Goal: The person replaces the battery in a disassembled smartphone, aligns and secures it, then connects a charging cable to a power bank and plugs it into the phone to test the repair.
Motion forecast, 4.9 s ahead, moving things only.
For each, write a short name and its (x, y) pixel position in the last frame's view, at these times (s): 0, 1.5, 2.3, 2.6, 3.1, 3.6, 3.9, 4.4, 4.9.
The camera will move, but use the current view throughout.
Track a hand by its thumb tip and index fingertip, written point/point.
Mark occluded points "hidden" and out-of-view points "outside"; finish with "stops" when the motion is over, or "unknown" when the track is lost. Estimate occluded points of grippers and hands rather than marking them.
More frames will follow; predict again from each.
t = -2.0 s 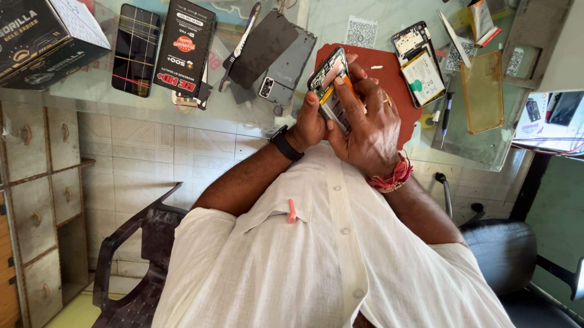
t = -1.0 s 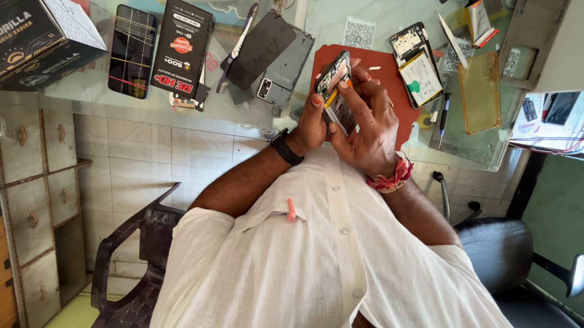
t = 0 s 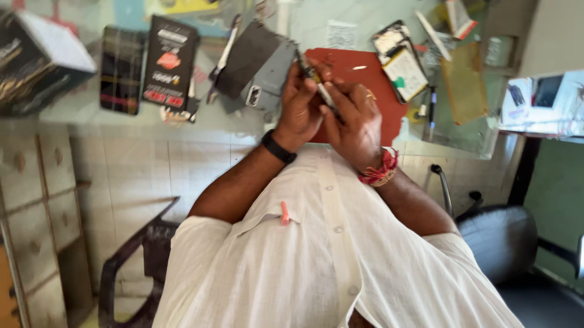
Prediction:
disassembled black smartphone with exposed battery: (320, 87) (333, 102) stops
left hand: (310, 83)/(315, 62) (336, 87)/(329, 79) stops
right hand: (324, 106)/(327, 83) (347, 106)/(347, 104) stops

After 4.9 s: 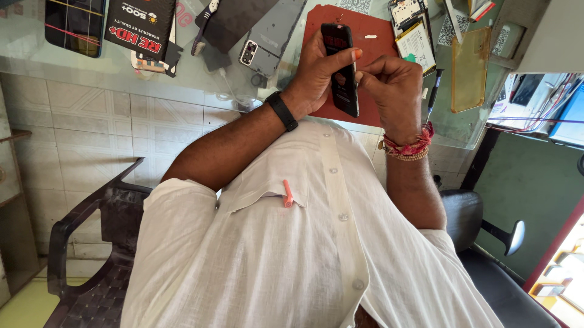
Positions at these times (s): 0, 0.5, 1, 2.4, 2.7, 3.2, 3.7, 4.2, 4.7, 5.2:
disassembled black smartphone with exposed battery: (341, 70) (342, 70) (341, 71) (343, 72) (344, 71) (345, 73) (350, 75) (348, 80) stops
left hand: (355, 52)/(342, 40) (355, 51)/(342, 39) (354, 53)/(342, 40) (356, 54)/(343, 43) (351, 54)/(342, 42) (338, 67)/(346, 45) (345, 65)/(350, 46) (354, 62)/(350, 49) stops
right hand: (357, 75)/(359, 74) (357, 77)/(359, 76) (356, 77)/(359, 76) (356, 79)/(359, 77) (355, 77)/(358, 76) (341, 90)/(358, 59) (348, 93)/(356, 63) (359, 88)/(357, 64) stops

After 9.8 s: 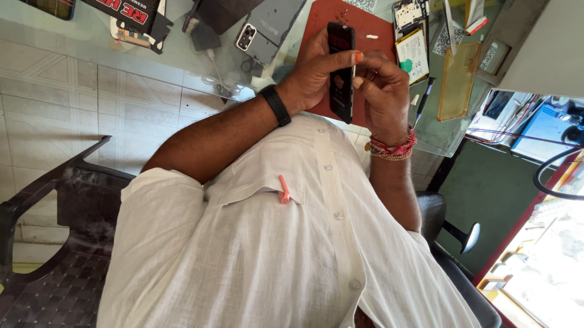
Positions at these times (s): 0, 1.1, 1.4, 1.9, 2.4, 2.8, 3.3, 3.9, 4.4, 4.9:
disassembled black smartphone with exposed battery: (341, 73) (342, 73) (343, 72) (344, 73) (340, 73) (341, 85) (344, 88) (343, 89) (340, 76) (337, 76)
left hand: (355, 57)/(346, 44) (356, 55)/(347, 42) (356, 55)/(348, 42) (357, 56)/(349, 42) (349, 59)/(345, 43) (331, 89)/(365, 51) (336, 91)/(380, 53) (342, 86)/(368, 54) (355, 58)/(345, 43) (355, 59)/(343, 44)
right hand: (355, 83)/(356, 61) (355, 82)/(358, 59) (355, 81)/(358, 60) (357, 82)/(359, 59) (356, 81)/(357, 59) (332, 117)/(367, 74) (329, 117)/(361, 74) (335, 109)/(356, 71) (358, 82)/(358, 79) (353, 85)/(354, 81)

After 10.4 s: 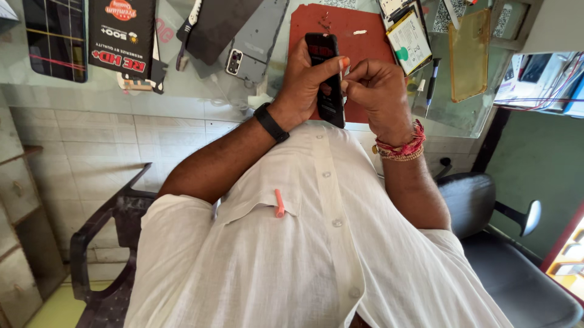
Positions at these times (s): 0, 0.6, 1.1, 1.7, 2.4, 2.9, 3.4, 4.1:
disassembled black smartphone with exposed battery: (327, 80) (327, 81) (329, 81) (327, 81) (328, 81) (322, 67) (324, 65) (323, 71)
left hand: (341, 59)/(327, 47) (342, 60)/(329, 49) (343, 62)/(329, 50) (340, 61)/(326, 49) (342, 60)/(328, 48) (332, 46)/(318, 33) (320, 40)/(324, 28) (286, 33)/(350, 43)
right hand: (344, 84)/(347, 83) (345, 85)/(347, 83) (347, 86)/(349, 87) (344, 86)/(348, 86) (345, 84)/(348, 84) (337, 93)/(341, 77) (341, 92)/(341, 80) (353, 64)/(360, 58)

